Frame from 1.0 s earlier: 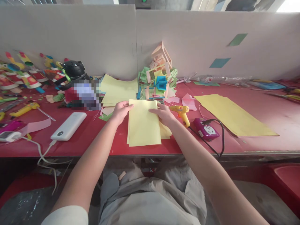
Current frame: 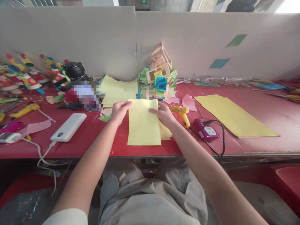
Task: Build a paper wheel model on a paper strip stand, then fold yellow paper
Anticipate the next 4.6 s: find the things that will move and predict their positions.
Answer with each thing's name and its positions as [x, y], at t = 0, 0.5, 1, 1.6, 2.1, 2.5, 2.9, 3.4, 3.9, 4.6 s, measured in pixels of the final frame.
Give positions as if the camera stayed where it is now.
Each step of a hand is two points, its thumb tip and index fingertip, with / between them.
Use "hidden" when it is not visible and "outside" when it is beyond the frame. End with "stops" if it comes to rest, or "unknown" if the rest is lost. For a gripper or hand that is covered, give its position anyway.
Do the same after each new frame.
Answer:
pale yellow paper sheet: [144, 122] [143, 122] [141, 121] [143, 122] [143, 122] [143, 121] [142, 120] [140, 116] [140, 116] [142, 120]
left hand: [133, 102]/[132, 104] [132, 102]/[131, 105] [132, 102]/[130, 107] [134, 103]/[131, 108] [135, 103]/[131, 108] [132, 102]/[129, 108] [131, 102]/[127, 107] [128, 101]/[126, 106] [128, 99]/[123, 105] [125, 103]/[122, 107]
right hand: [149, 110]/[151, 105] [151, 105]/[154, 106] [154, 102]/[155, 105] [158, 99]/[157, 102] [160, 97]/[160, 105] [154, 102]/[156, 108] [153, 101]/[157, 111] [151, 104]/[154, 112] [152, 104]/[154, 111] [152, 108]/[156, 113]

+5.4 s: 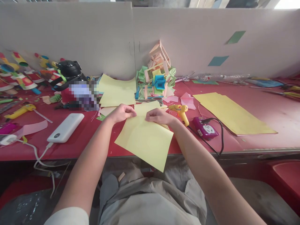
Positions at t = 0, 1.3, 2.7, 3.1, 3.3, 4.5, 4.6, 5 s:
pale yellow paper sheet: [145, 139] [132, 124] [132, 126] [130, 126] [130, 126] [133, 127] [133, 127] [137, 122]
left hand: [139, 116]/[136, 116] [122, 107]/[120, 110] [137, 112]/[137, 113] [133, 112]/[133, 114] [133, 112]/[133, 114] [134, 113]/[134, 114] [133, 113]/[132, 114] [123, 112]/[122, 113]
right hand: [145, 120]/[149, 123] [150, 111]/[153, 113] [148, 113]/[147, 115] [152, 111]/[151, 112] [150, 109]/[148, 110] [147, 112]/[145, 114] [148, 111]/[145, 113] [154, 107]/[152, 109]

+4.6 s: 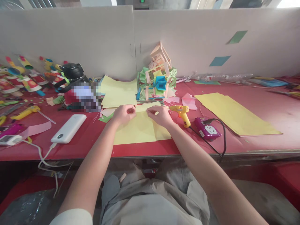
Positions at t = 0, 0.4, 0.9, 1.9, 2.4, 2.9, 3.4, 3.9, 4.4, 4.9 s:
pale yellow paper sheet: [135, 128] [139, 123] [139, 120] [137, 94] [129, 104] [142, 123] [137, 119] [136, 122] stops
left hand: [134, 114]/[133, 115] [125, 113]/[123, 114] [118, 112]/[116, 112] [117, 95]/[128, 104] [122, 97]/[121, 103] [134, 109]/[131, 113] [115, 112]/[113, 107] [134, 114]/[137, 109] [133, 113]/[135, 107] [133, 113]/[134, 107]
right hand: [149, 112]/[147, 114] [156, 108]/[153, 110] [157, 106]/[155, 107] [157, 104]/[159, 99] [149, 108]/[149, 106] unknown

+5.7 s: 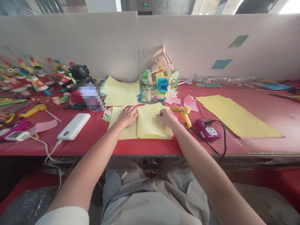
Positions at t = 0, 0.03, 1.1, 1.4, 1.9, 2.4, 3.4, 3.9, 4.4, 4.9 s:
pale yellow paper sheet: [138, 122] [138, 122] [138, 122] [138, 122] [138, 122] [138, 122] [137, 119] [138, 119] [149, 114] [149, 114]
right hand: [160, 117]/[161, 119] [160, 117]/[161, 119] [157, 111]/[163, 118] [160, 114]/[163, 119] [160, 115]/[163, 120] [158, 114]/[166, 118] [160, 115]/[160, 113] [160, 117]/[160, 115] [157, 114]/[160, 107] [158, 117]/[158, 113]

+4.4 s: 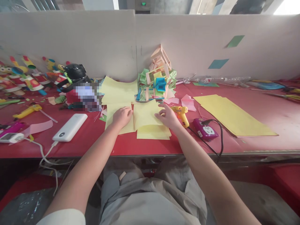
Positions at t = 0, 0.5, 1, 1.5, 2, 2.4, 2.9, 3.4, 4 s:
pale yellow paper sheet: [147, 114] [147, 114] [147, 115] [148, 115] [150, 117] [151, 120] [153, 124] hidden hidden
pale yellow paper half-sheet: [120, 119] [118, 117] [118, 118] [119, 117] [118, 118] [117, 119] [133, 117] [146, 131] [146, 131]
left hand: [131, 112]/[133, 112] [131, 113]/[133, 109] [131, 113]/[133, 109] [131, 113]/[133, 109] [133, 114]/[131, 108] [128, 114]/[130, 111] [146, 105]/[144, 104] [127, 104]/[129, 98] [117, 104]/[119, 102]
right hand: [155, 114]/[157, 107] [156, 117]/[155, 113] [153, 120]/[154, 112] [154, 123]/[154, 113] [158, 124]/[154, 114] [157, 123]/[155, 114] [152, 109]/[150, 108] [157, 118]/[155, 106] [155, 121]/[151, 118]

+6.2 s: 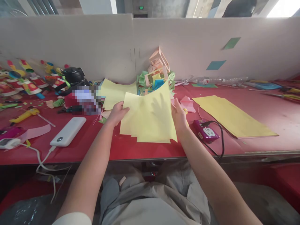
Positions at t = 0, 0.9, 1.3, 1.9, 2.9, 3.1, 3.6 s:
pale yellow paper sheet: [148, 114] [148, 118] [148, 114] [151, 127] [151, 127] [151, 127] [143, 126]
left hand: [132, 108]/[131, 104] [144, 113]/[141, 107] [141, 112]/[141, 104] [140, 110]/[137, 107] [139, 110]/[134, 108] [139, 111]/[133, 108] [135, 110]/[129, 108]
right hand: [170, 99]/[160, 97] [147, 115]/[148, 102] [155, 107]/[154, 101] [152, 115]/[153, 109] [151, 115]/[153, 110] [152, 114]/[153, 110] [155, 107]/[156, 112]

